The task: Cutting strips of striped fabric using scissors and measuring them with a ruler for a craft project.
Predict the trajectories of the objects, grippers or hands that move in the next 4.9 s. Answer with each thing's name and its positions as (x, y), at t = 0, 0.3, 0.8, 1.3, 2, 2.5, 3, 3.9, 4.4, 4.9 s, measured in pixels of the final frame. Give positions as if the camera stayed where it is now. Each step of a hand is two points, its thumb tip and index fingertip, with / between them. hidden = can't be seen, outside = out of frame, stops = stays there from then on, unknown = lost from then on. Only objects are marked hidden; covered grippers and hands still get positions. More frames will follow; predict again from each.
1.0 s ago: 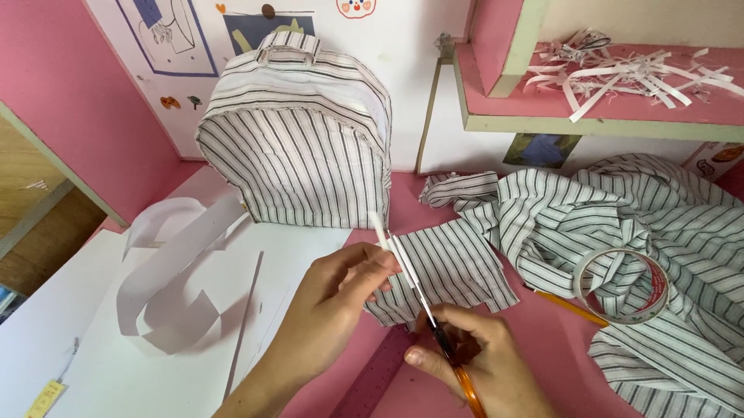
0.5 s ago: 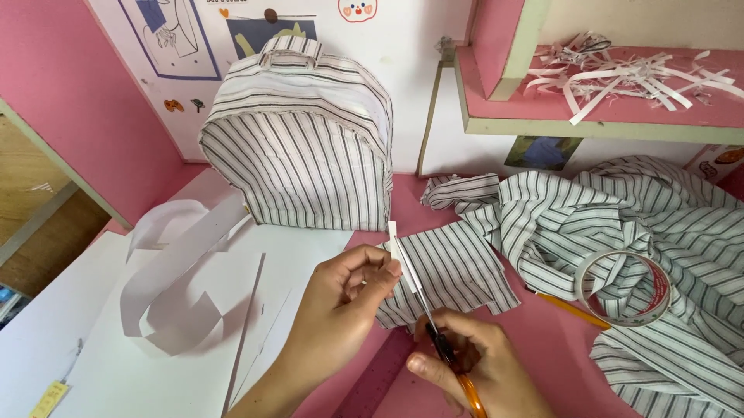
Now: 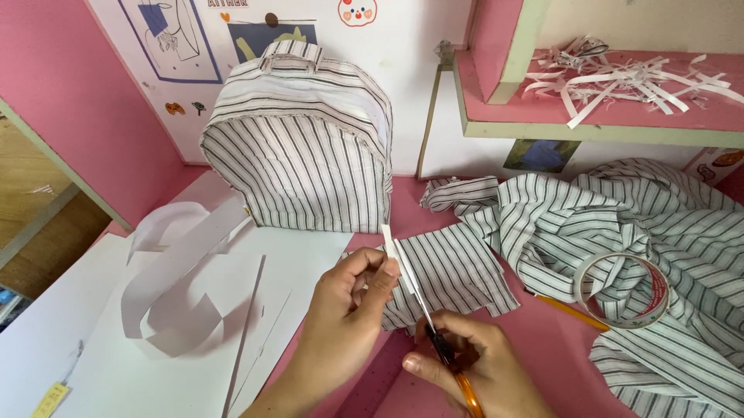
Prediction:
orange-handled scissors: (436, 336) (436, 334) (436, 337) (451, 315) (437, 322) (443, 327) (449, 325) (547, 268) stops
cut rectangle of striped fabric: (449, 274) (449, 274) (449, 274) (449, 274) (449, 274) (449, 274) (449, 274) (449, 274) (447, 287) (459, 302)
thin white tape strips: (392, 250) (392, 250) (391, 251) (364, 237) (370, 239) (376, 255) (378, 294) (386, 277) (354, 259) (413, 303)
left hand: (397, 264)/(401, 288) (397, 265)/(398, 292) (395, 266)/(397, 292) (367, 248)/(379, 264) (371, 264)/(359, 222) (367, 282)/(371, 233) (360, 314)/(391, 269) (345, 295)/(379, 280) (346, 288)/(370, 244) (390, 347)/(418, 261)
right hand: (402, 363)/(410, 354) (402, 362)/(408, 350) (401, 365)/(414, 351) (417, 340)/(438, 310) (411, 360)/(425, 312) (441, 359)/(420, 354) (480, 316)/(430, 358) (432, 334)/(429, 299) (452, 281)/(457, 295) (465, 309)/(466, 287)

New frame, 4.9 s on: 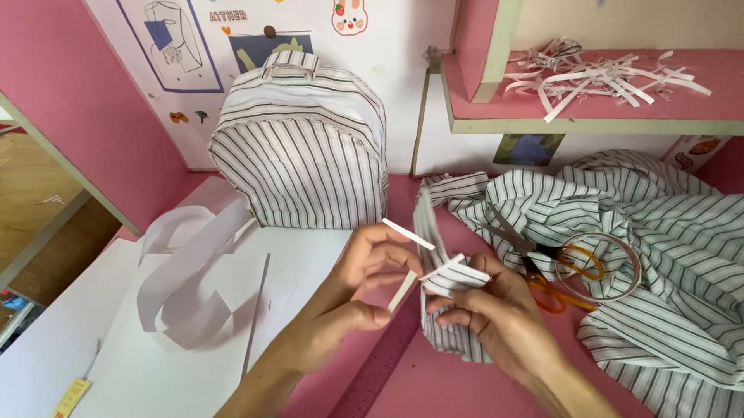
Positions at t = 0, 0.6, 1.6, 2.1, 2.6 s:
cut rectangle of striped fabric: (448, 284) (437, 283) (448, 316) (428, 295) (446, 310)
thin white tape strips: (405, 284) (385, 272) (407, 287) (424, 297) (421, 303)
left hand: (385, 322)/(409, 248) (377, 306)/(393, 255) (383, 321)/(413, 275) (403, 322)/(417, 285) (402, 315)/(418, 304)
right hand: (456, 295)/(456, 274) (430, 308)/(419, 289) (461, 390)/(471, 408) (425, 337)/(416, 335) (451, 350)/(448, 341)

